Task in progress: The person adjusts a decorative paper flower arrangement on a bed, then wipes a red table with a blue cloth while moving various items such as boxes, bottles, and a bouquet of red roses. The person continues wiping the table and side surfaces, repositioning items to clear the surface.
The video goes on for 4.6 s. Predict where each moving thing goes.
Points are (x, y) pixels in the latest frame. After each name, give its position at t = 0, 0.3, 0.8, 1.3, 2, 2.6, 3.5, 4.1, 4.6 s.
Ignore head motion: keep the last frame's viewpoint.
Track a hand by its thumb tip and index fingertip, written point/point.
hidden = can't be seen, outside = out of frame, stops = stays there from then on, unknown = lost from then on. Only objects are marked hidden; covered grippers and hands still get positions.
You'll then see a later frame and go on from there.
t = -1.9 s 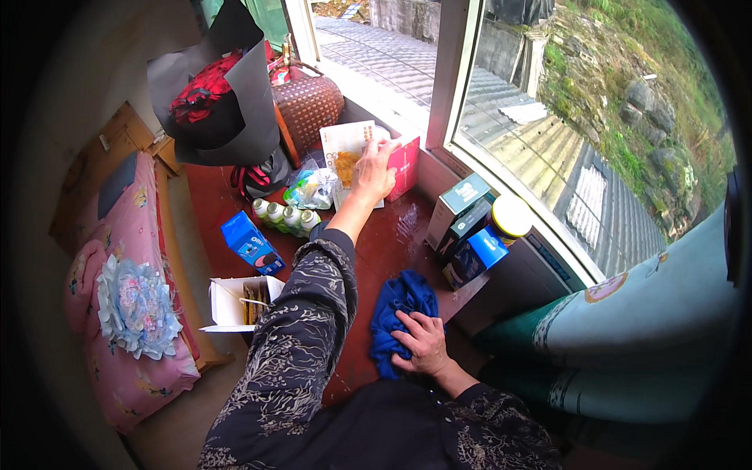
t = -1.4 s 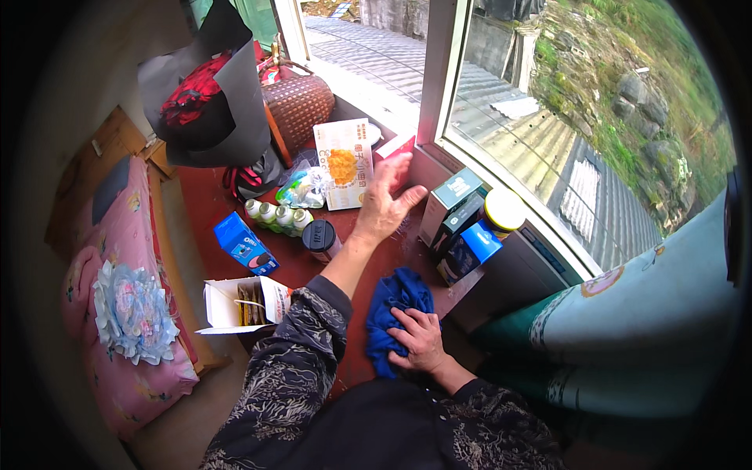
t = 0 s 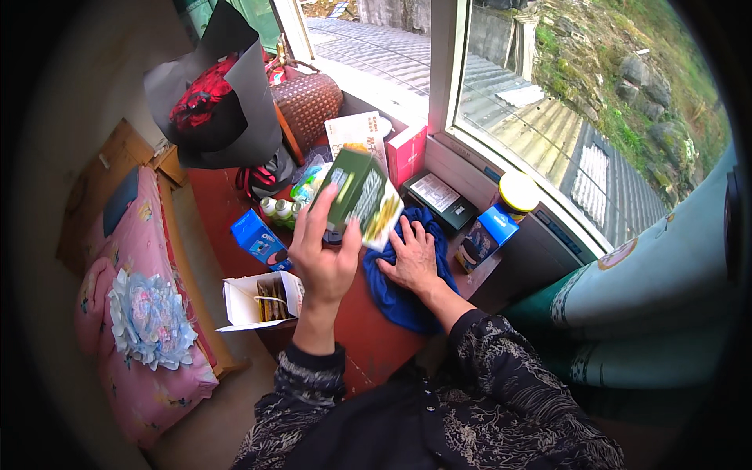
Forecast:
blue cloth: (405, 273) (403, 269) (404, 269) (407, 271) (416, 274) (397, 215) (423, 284) (409, 288) (420, 296)
green Franzzi cookie box: (360, 197) (346, 307) (323, 312) stops
dark green box with white label: (439, 201) (439, 201) (439, 201) (439, 201) (425, 165) (406, 195) (424, 161) (416, 163) (416, 163)
blue Oreo box: (485, 239) (485, 239) (485, 239) (485, 239) (485, 239) (485, 239) (485, 239) (485, 239) (391, 186)
left hand: (345, 223)/(331, 189) (333, 325)/(319, 297) (329, 337)/(311, 313) (421, 205)/(396, 197) (412, 173)/(379, 152) (402, 232)/(345, 204) (414, 168)/(406, 147) (490, 269)/(460, 215) (399, 208)/(371, 180)
right hand: (381, 263)/(390, 228) (385, 264)/(389, 234) (390, 264)/(392, 235) (380, 265)/(384, 234) (385, 256)/(394, 227) (399, 205)/(417, 185) (414, 316)/(424, 284) (412, 314)/(418, 283) (417, 323)/(425, 295)

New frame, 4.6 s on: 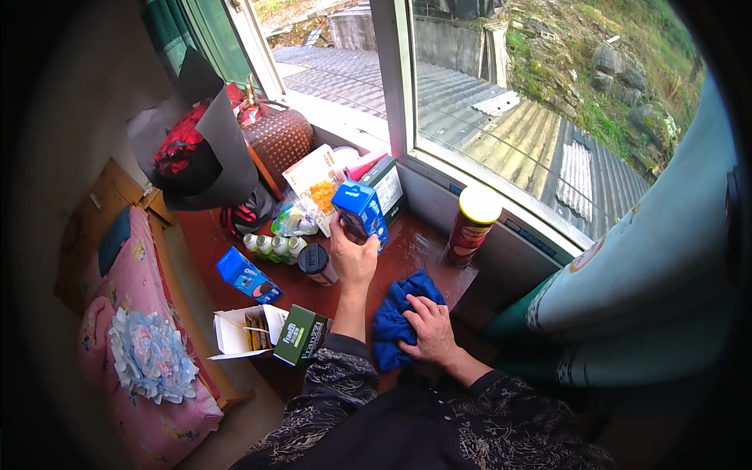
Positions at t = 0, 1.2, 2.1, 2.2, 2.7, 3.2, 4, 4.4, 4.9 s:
blue cloth: (402, 315) (413, 312) (499, 350) (501, 354) (494, 332) (487, 325) (511, 336) (505, 330) (505, 333)
green Franzzi cookie box: (302, 336) (302, 336) (302, 336) (302, 336) (302, 336) (313, 332) (436, 239) (436, 246) (436, 246)
blue Oreo box: (361, 214) (352, 209) (352, 209) (352, 209) (352, 209) (352, 209) (352, 209) (352, 209) (322, 224)
red chip can with yellow lid: (472, 226) (410, 181) (424, 194) (415, 185) (415, 193) stops
left hand: (371, 234)/(343, 210) (439, 214)/(401, 181) (434, 217)/(404, 186) (431, 211)/(397, 181) (425, 344)/(414, 327) (337, 354)/(305, 345) (429, 271)/(411, 252) (374, 220)/(343, 189) (326, 217)/(302, 190)
right hand: (403, 342)/(407, 314) (400, 288)/(407, 261) (499, 355)/(509, 346) (502, 356)/(512, 349) (498, 330)/(504, 322) (492, 324)/(500, 314) (516, 334)/(524, 325) (508, 328)/(516, 319) (507, 332)/(515, 323)

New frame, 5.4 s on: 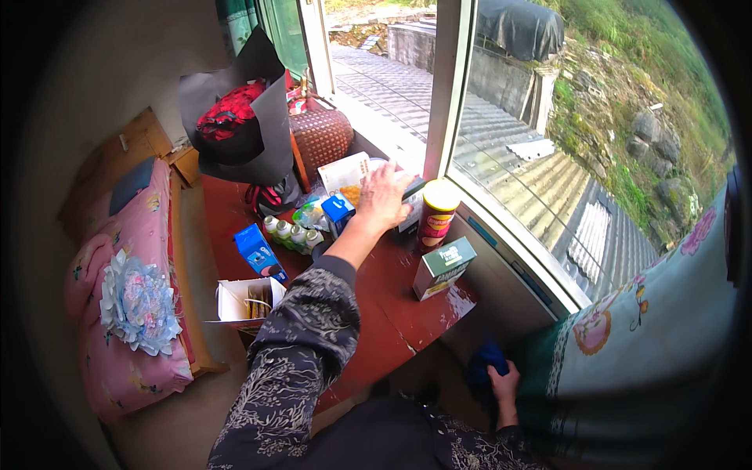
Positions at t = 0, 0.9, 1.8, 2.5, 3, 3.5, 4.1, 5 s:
blue cloth: (486, 362) (489, 377) (489, 366) (483, 362) (480, 366) (488, 343) (469, 288) (368, 409)
green Franzzi cookie box: (443, 269) (443, 269) (391, 257) (399, 258) stops
dark green box with white label: (410, 206) (380, 229) (374, 226) (374, 226) (374, 226) (374, 226) (374, 226) hidden
open orange and white snack box: (248, 302) (248, 302) (248, 302) (275, 305) (345, 306) stops
blue and pink Oreo box: (259, 253) (259, 253) (259, 253) (259, 253) (259, 253) (285, 257) (283, 268) (283, 268)
left hand: (407, 208)/(409, 175) (383, 221)/(373, 196) (383, 270)/(381, 237) (276, 334)/(263, 313) (298, 324)/(282, 292) (302, 279)/(279, 255) (242, 394)/(217, 379) (272, 416)/(264, 395)
right hand: (490, 366)/(499, 360) (494, 373)/(502, 368) (493, 367)/(501, 359) (488, 358)/(498, 350) (485, 366)/(495, 358) (499, 337)/(509, 326) (473, 290)/(481, 278) (388, 405)/(374, 397)

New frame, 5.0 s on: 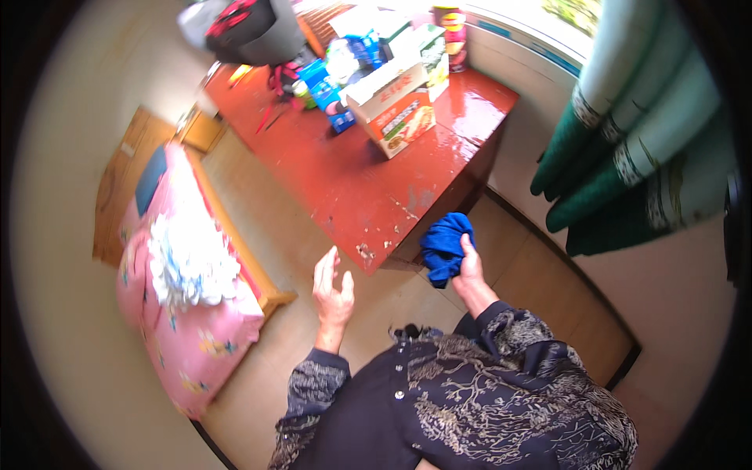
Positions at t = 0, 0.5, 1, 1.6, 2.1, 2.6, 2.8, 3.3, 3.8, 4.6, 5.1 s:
blue cloth: (445, 247) (402, 244) (512, 115) (410, 238) (492, 167) (413, 250) (470, 170) (430, 262) (497, 142) (418, 256) (476, 202)
left hand: (346, 273)/(333, 246) (394, 257)/(397, 230) (377, 262)/(385, 243) (375, 257)/(388, 230) (350, 266)/(369, 239) (362, 255)/(381, 227) (363, 255)/(381, 227) (383, 246)/(402, 213) (368, 238)/(384, 212) (341, 243)/(355, 218) (325, 250)/(338, 224)
right hand: (464, 233)/(447, 232) (388, 257)/(412, 238) (506, 120)/(506, 122) (392, 245)/(413, 235) (485, 168)/(488, 168) (401, 248)/(419, 245) (453, 175)/(470, 176) (443, 249)/(438, 247) (491, 150)/(504, 148) (413, 266)/(421, 256) (455, 215)/(455, 205)

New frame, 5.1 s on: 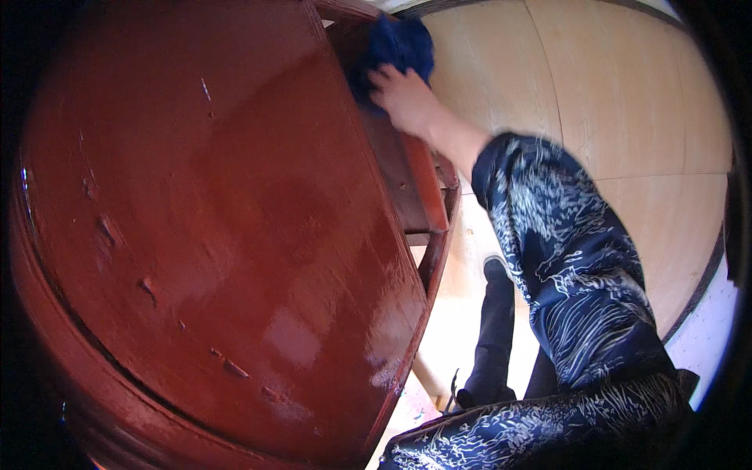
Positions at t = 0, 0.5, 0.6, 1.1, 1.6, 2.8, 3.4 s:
blue cloth: (394, 56) (431, 202) (441, 217) (543, 264) (507, 381) (252, 390) (220, 360)
left hand: outside/(275, 464) outside outside/(278, 467) outside (412, 451)/(391, 460) (244, 395)/(246, 381) (217, 363)/(218, 355)
right hand: (397, 110)/(380, 98) (436, 235)/(422, 225) (441, 233)/(432, 224) (556, 248)/(521, 233) (455, 370)/(460, 355) (245, 389)/(242, 382) (189, 352)/(188, 347)

